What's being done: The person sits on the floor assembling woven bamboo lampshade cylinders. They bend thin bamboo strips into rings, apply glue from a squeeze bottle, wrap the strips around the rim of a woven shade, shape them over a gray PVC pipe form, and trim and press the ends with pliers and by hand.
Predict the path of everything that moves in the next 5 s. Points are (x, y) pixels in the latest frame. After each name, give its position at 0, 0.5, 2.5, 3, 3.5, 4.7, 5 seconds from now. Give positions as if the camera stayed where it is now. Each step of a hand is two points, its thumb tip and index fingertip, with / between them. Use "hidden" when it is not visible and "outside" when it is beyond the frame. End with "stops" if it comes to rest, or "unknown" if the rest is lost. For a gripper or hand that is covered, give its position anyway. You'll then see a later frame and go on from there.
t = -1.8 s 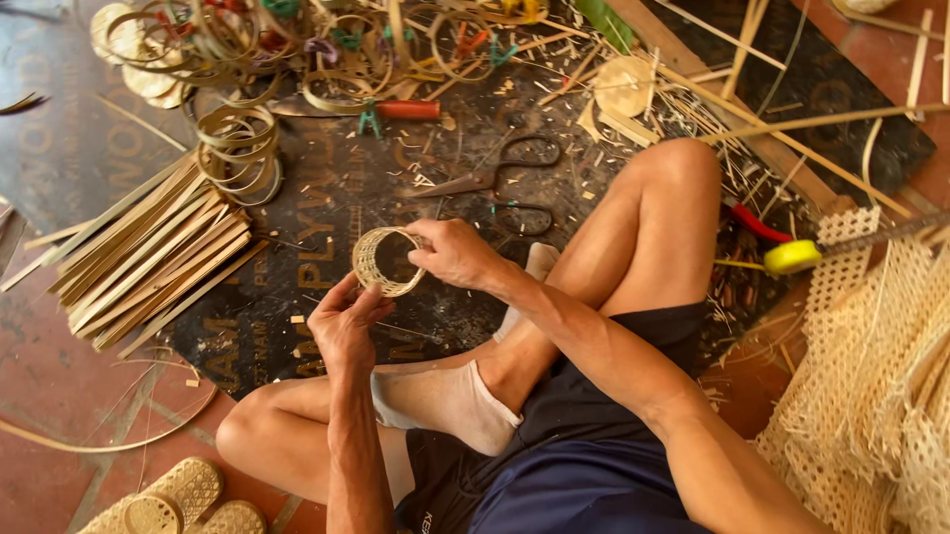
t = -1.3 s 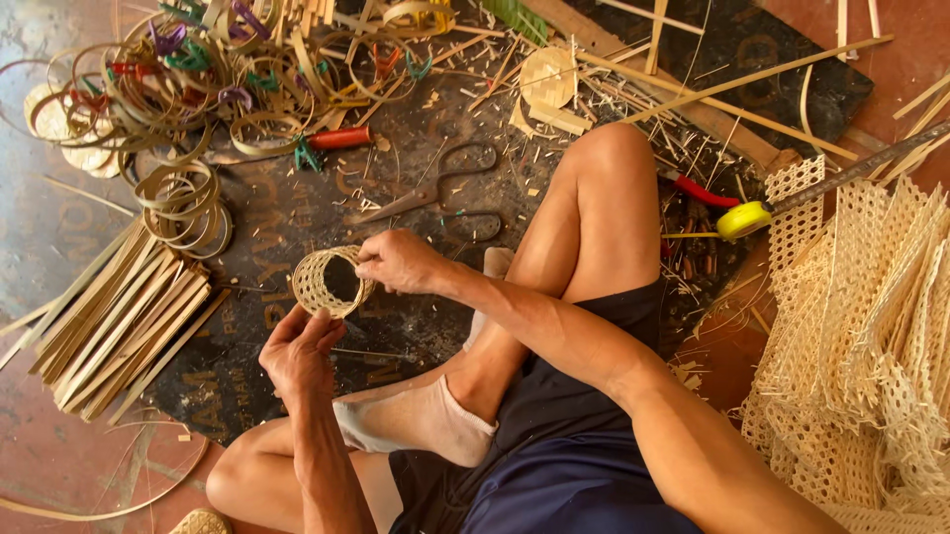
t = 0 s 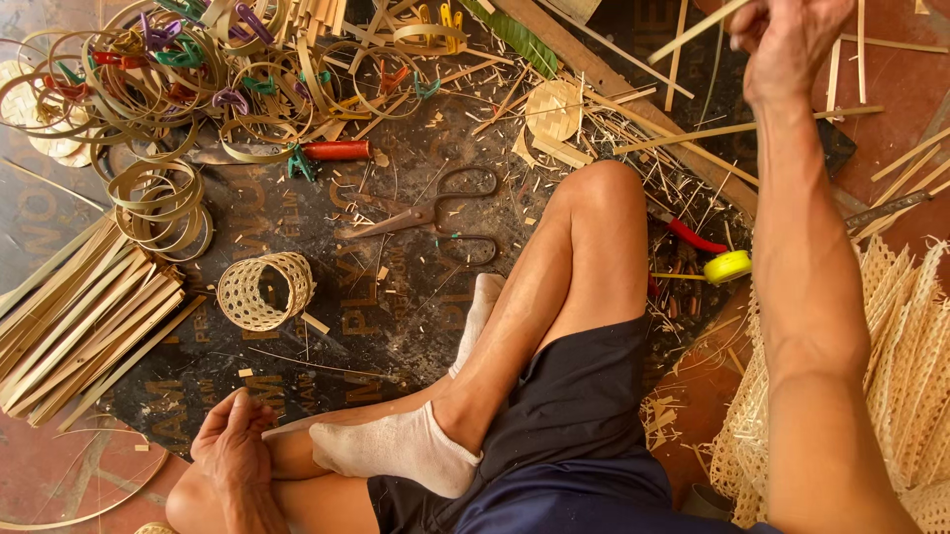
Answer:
thin bamboo rim strip: (704, 27) (606, 174) hidden (413, 288) (432, 380) (395, 474) (387, 409)
gray PVC pipe: hidden hidden outside outside (336, 304) (462, 285) (401, 316)
left hand: (238, 391)/(242, 387) (346, 365)/(344, 344) outside outside (327, 407)/(389, 353) (423, 372)/(439, 360) (379, 374)/(433, 375)
right hand: outside (596, 175)/(591, 160) unknown

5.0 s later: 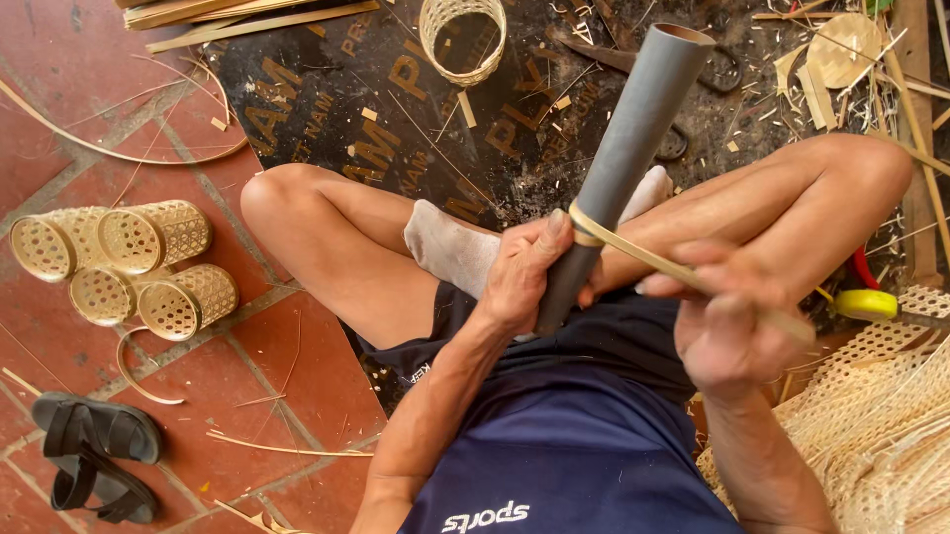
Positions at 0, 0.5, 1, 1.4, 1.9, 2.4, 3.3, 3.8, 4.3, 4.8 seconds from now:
thin bamboo rim strip: (631, 249) (613, 304) (562, 199) (566, 269) (566, 297) (468, 249) (555, 230) (613, 252) (524, 221) (561, 235)
gray PVC pipe: (620, 175) (671, 310) (584, 162) (595, 242) (586, 272) (464, 262) (281, 330) stops
dark metal pliers: hidden hidden hidden hidden hidden hidden hidden (873, 351) (829, 364) (799, 372)
left hand: (558, 217)/(593, 251) (596, 308)/(614, 266) (546, 223)/(520, 169) (539, 264)/(564, 285) (548, 281)/(585, 329) (424, 295)/(457, 301) (413, 273)/(423, 254) (537, 242)/(539, 217) (504, 240)/(516, 233) (542, 246)/(551, 228)
right hand: (723, 288)/(697, 265) (622, 282)/(604, 267) (598, 220)/(597, 212) (597, 276)/(600, 219) (576, 290)/(579, 236) (501, 276)/(507, 249) (587, 216)/(593, 202) (641, 256)/(663, 236) (759, 310)/(779, 305) (756, 368)/(765, 356)

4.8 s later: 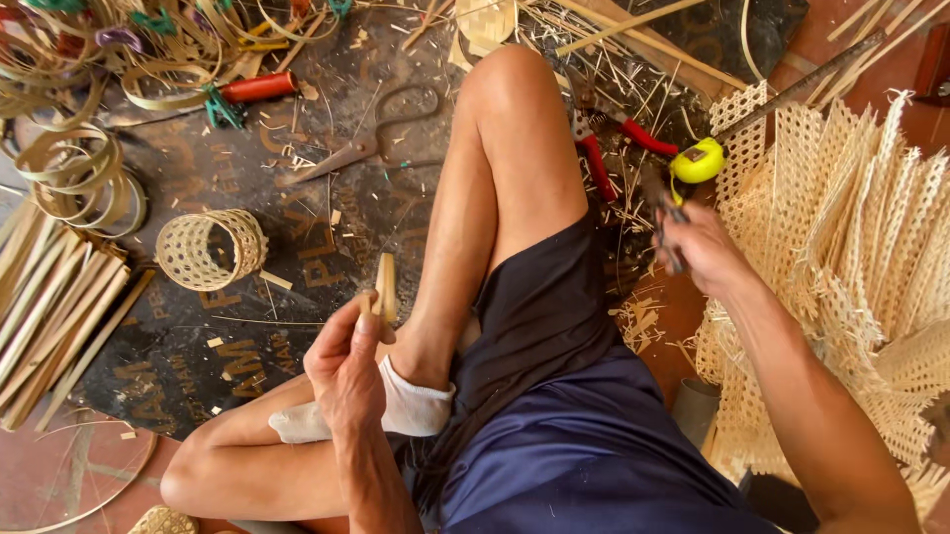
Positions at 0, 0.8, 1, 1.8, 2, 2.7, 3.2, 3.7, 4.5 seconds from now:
thin bamboo rim strip: (386, 294) (369, 259) (388, 272) (353, 302) (355, 303) (357, 303) (315, 304) (313, 331) (301, 311)
dark metal pliers: (667, 225) (424, 275) (407, 305) (397, 338) (405, 335) (369, 347) (345, 334) (360, 335) (318, 338)
left hand: (374, 316)/(375, 295) (364, 300)/(375, 282) (384, 310)/(397, 297) (376, 360)/(364, 351) (374, 366)/(368, 352) (380, 358)/(361, 354) (332, 347)/(334, 338) (310, 370)/(320, 363) (332, 348)/(319, 327)
right hand: (654, 240)/(658, 222) (498, 289)/(464, 264) (495, 301)/(452, 272) (490, 344)/(452, 328) (495, 345)/(476, 340) (465, 330)/(432, 327) (458, 320)/(413, 299) (467, 324)/(457, 318) (435, 326)/(412, 291)

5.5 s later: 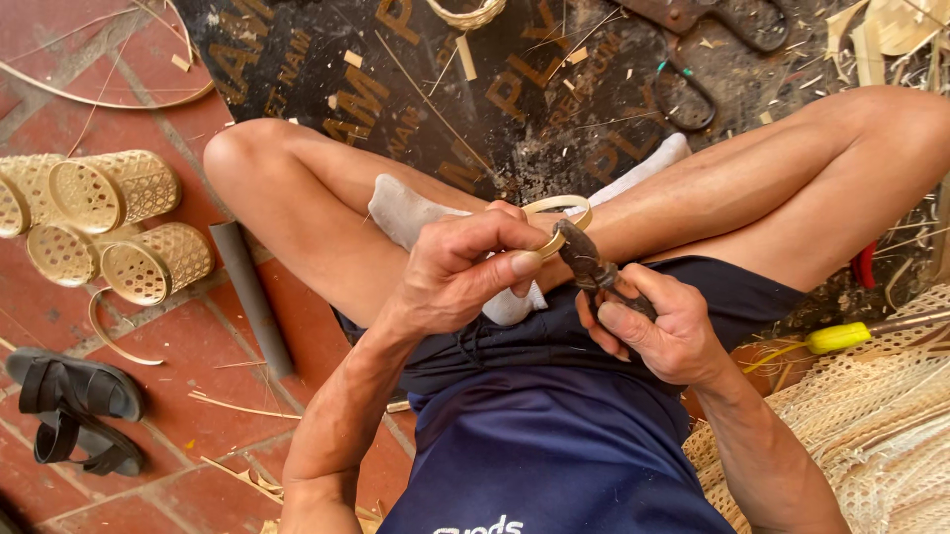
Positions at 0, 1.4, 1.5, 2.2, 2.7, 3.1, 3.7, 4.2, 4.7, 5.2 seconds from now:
woven bamboo shade cylinder: (466, 12) (466, 12) outside (495, 2) (501, 53) stops
thin bamboo rim strip: (557, 220) outside outside outside outside outside outside outside outside outside
dark metal pliers: (597, 277) outside outside hidden hidden hidden hidden hidden hidden hidden
left hand: (535, 257)/(546, 247) (470, 48)/(481, 7) (468, 34)/outside (469, 10)/outside (469, 63)/(475, 31) (469, 79)/(471, 41) (476, 77)/(474, 41) (469, 79)/(470, 43) (458, 82)/(460, 57) (462, 84)/(468, 57)
right hand: (605, 304)/(610, 311) (555, 20)/outside (552, 6)/outside (525, 17)/(507, 1) (519, 62)/(511, 49) (525, 78)/(514, 63) (530, 72)/(514, 65) (504, 67)/(488, 51) (526, 78)/(520, 72) (518, 81)/(515, 72)

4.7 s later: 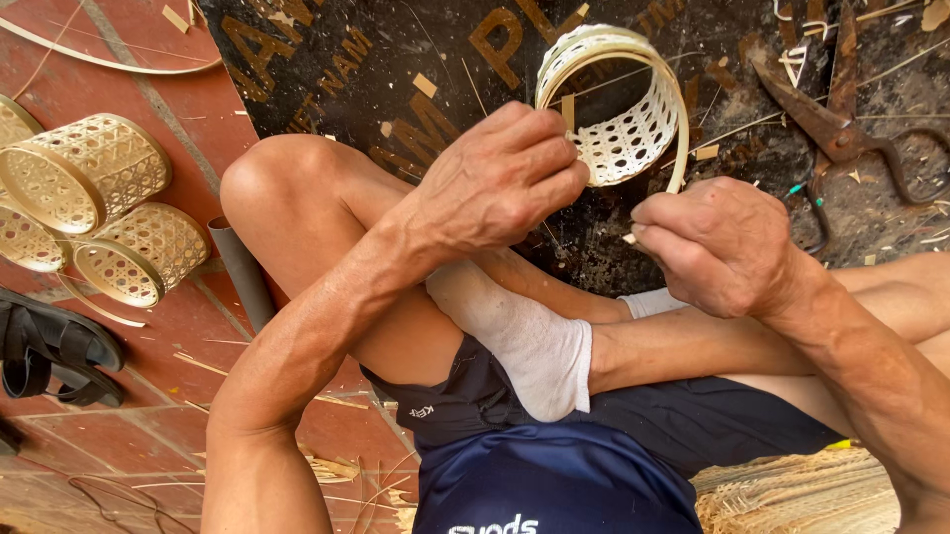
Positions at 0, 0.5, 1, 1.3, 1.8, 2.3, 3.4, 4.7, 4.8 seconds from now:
woven bamboo shade cylinder: (609, 104) (609, 116) (615, 127) (617, 124) (629, 126) (638, 139) stops
thin bamboo rim strip: (638, 65) (642, 67) (637, 73) (637, 72) (647, 111) (661, 100) (645, 93) (647, 97) (649, 101)
left hand: (561, 192)/(574, 167) (567, 200)/(586, 174) (575, 210)/(598, 175) (577, 209)/(604, 172) (592, 209)/(609, 178) (594, 206)/(602, 190) (593, 211)/(609, 193) (594, 206)/(602, 194) (588, 207)/(601, 195)
right hand: (649, 221)/(648, 221) (640, 228)/(642, 222) (729, 192)/(702, 180) (721, 196)/(695, 180) (652, 259)/(642, 244) (668, 260)/(665, 256) (649, 244)/(640, 228) (657, 208)/(654, 196) (658, 211)/(657, 199)

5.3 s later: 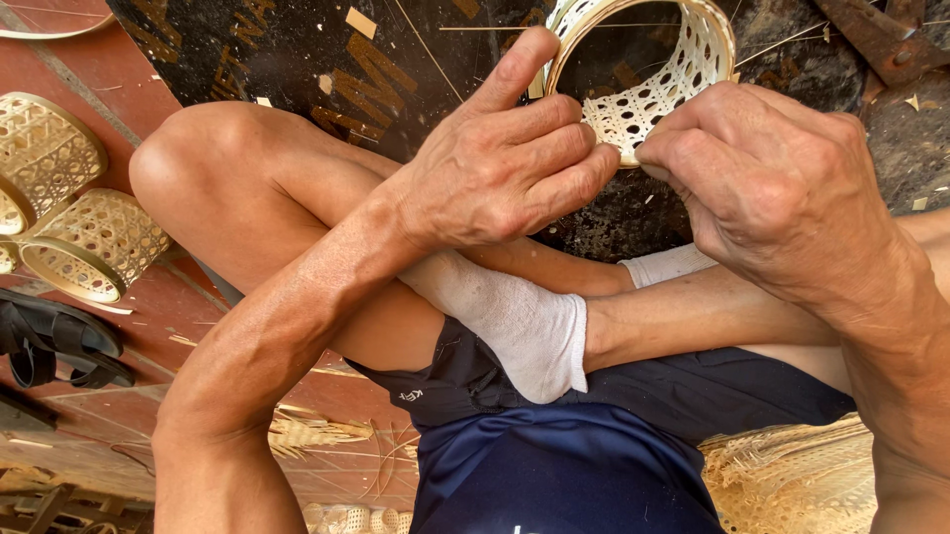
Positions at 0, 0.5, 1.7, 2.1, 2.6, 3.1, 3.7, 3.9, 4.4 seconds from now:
woven bamboo shade cylinder: (638, 71) (644, 79) (638, 106) (751, 260) (706, 340) outside stops
thin bamboo rim strip: (646, 18) (645, 6) (631, 8) (759, 120) (686, 129) (858, 292) (847, 331) (790, 327) (757, 345)
left hand: (574, 164)/(593, 149) (581, 162)/(582, 163) (599, 148)/(629, 116) (642, 238)/(685, 195) (635, 194)/(649, 14) (560, 264)/(561, 257) (756, 393)/(775, 368) (739, 380)/(757, 362) (745, 413)/(757, 402)
right hand: (671, 157)/(665, 158) (653, 167)/(653, 152) (651, 171)/(669, 166) (807, 208)/(815, 188) (748, 235)/(761, 217) (822, 373)/(850, 386) (801, 403)/(820, 396) (785, 399)/(811, 395) (780, 415)/(793, 416)

